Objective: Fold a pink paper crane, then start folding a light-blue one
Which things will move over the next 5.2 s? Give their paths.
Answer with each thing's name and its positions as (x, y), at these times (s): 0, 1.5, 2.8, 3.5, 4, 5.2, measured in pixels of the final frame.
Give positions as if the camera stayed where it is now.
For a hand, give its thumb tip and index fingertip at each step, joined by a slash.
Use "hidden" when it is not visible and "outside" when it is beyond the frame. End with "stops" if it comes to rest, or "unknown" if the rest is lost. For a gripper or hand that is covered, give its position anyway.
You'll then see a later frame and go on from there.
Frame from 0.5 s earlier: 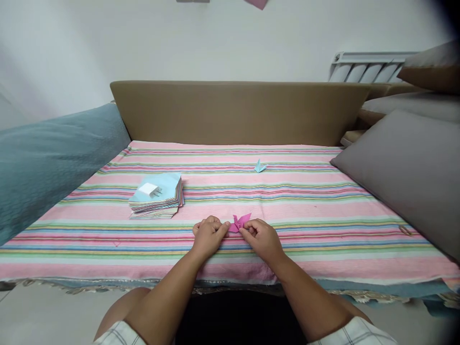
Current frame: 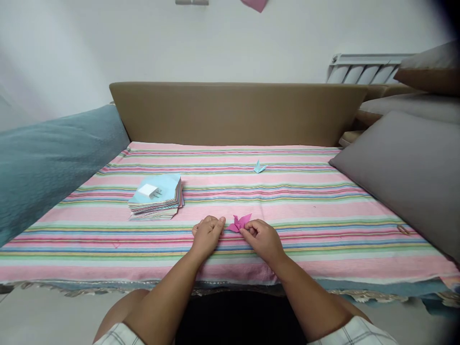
pink paper crane: (239, 223) (248, 168) stops
left hand: (223, 218)/(224, 236) (222, 224)/(218, 239) (181, 204)/(181, 206) (166, 200)/(167, 204) (163, 194)/(164, 206) (165, 197)/(165, 196)
right hand: (243, 230)/(245, 232) (250, 169)/(249, 173) (268, 203)/(266, 207) (256, 215)/(255, 220) (255, 216)/(253, 221) (253, 217)/(250, 221)

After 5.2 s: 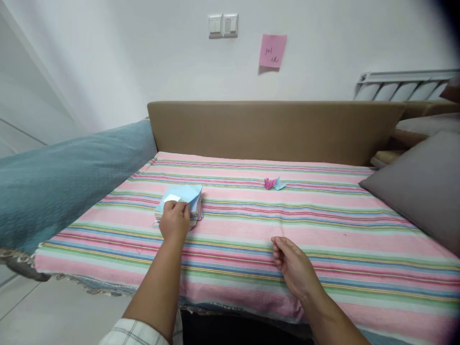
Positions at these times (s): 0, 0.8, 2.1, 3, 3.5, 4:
light-blue paper sheet: (183, 196) (184, 194) (189, 194) (205, 197) (246, 221) (255, 233)
left hand: (187, 206)/(186, 205) (185, 203)/(186, 202) (193, 201)/(193, 199) (206, 204)/(206, 203) (238, 234)/(245, 231) (243, 252)/(252, 252)
right hand: (276, 237)/(272, 241) (274, 239)/(271, 244) (271, 240)/(267, 245) (270, 240)/(268, 246) (277, 236)/(274, 240) (279, 238)/(280, 233)

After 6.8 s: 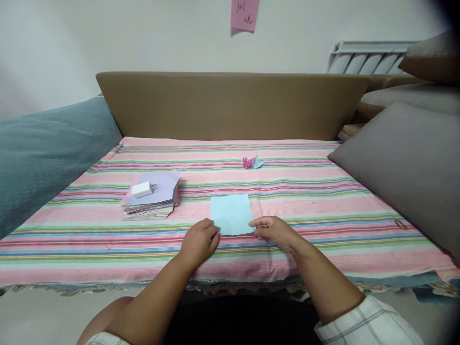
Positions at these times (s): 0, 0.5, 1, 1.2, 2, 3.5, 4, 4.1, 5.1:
right hand: (252, 233)/(250, 226) (253, 233)/(253, 229) (252, 232)/(251, 229) (252, 231)/(251, 229) (252, 230)/(249, 226) (254, 230)/(252, 233) (256, 233)/(250, 231) (256, 232)/(249, 230) (250, 237)/(251, 243)

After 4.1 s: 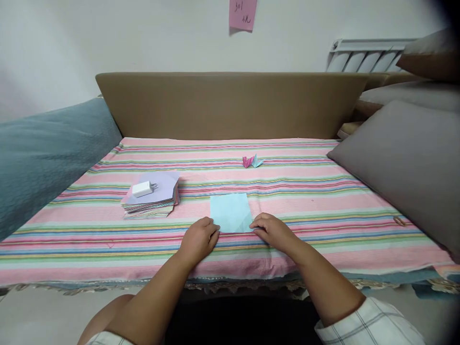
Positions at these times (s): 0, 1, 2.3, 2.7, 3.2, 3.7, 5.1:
left hand: (218, 231)/(220, 231) (214, 231)/(221, 225) (209, 224)/(206, 225) (206, 219)/(201, 224) (206, 220)/(200, 225) (237, 248)/(237, 233) (234, 244)/(233, 229)
right hand: (255, 230)/(249, 229) (250, 235)/(251, 240) (252, 224)/(249, 226) (253, 218)/(254, 225) (252, 217)/(258, 225) (252, 218)/(258, 224) (238, 233)/(232, 227)

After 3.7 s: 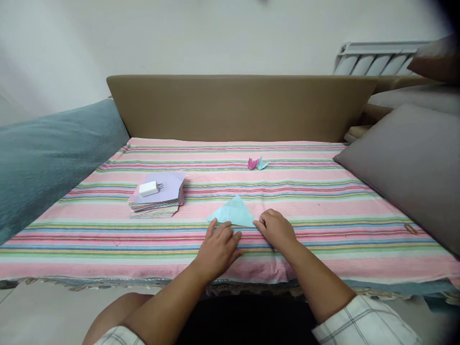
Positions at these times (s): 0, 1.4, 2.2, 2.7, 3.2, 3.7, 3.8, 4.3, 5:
left hand: (241, 250)/(242, 235) (238, 246)/(237, 231) (234, 242)/(240, 230) (237, 247)/(239, 238) stops
right hand: (257, 221)/(263, 226) (243, 235)/(237, 229) (243, 236)/(237, 230) (243, 235)/(236, 229) (243, 235)/(236, 226) (243, 236)/(237, 227) (243, 236)/(239, 227) (253, 230)/(251, 229) (260, 227)/(262, 234)

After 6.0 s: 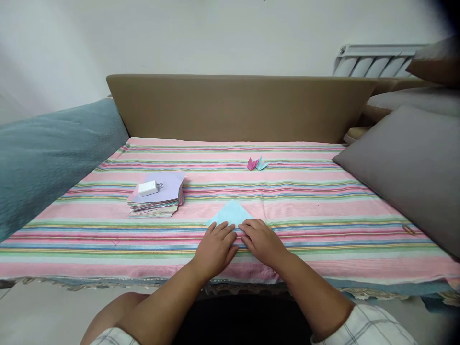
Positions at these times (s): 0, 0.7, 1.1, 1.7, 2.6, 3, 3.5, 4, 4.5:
left hand: (237, 247)/(238, 239) (233, 249)/(235, 237) (228, 241)/(227, 235) (218, 230)/(215, 232) (213, 225)/(210, 228) (220, 231)/(222, 222) (237, 244)/(239, 232) stops
right hand: (243, 236)/(237, 227) (243, 237)/(238, 230) (243, 237)/(238, 230) (243, 237)/(238, 229) (243, 238)/(238, 231) (243, 238)/(238, 230) (243, 235)/(237, 229) (238, 219)/(230, 213) (236, 214)/(230, 206)

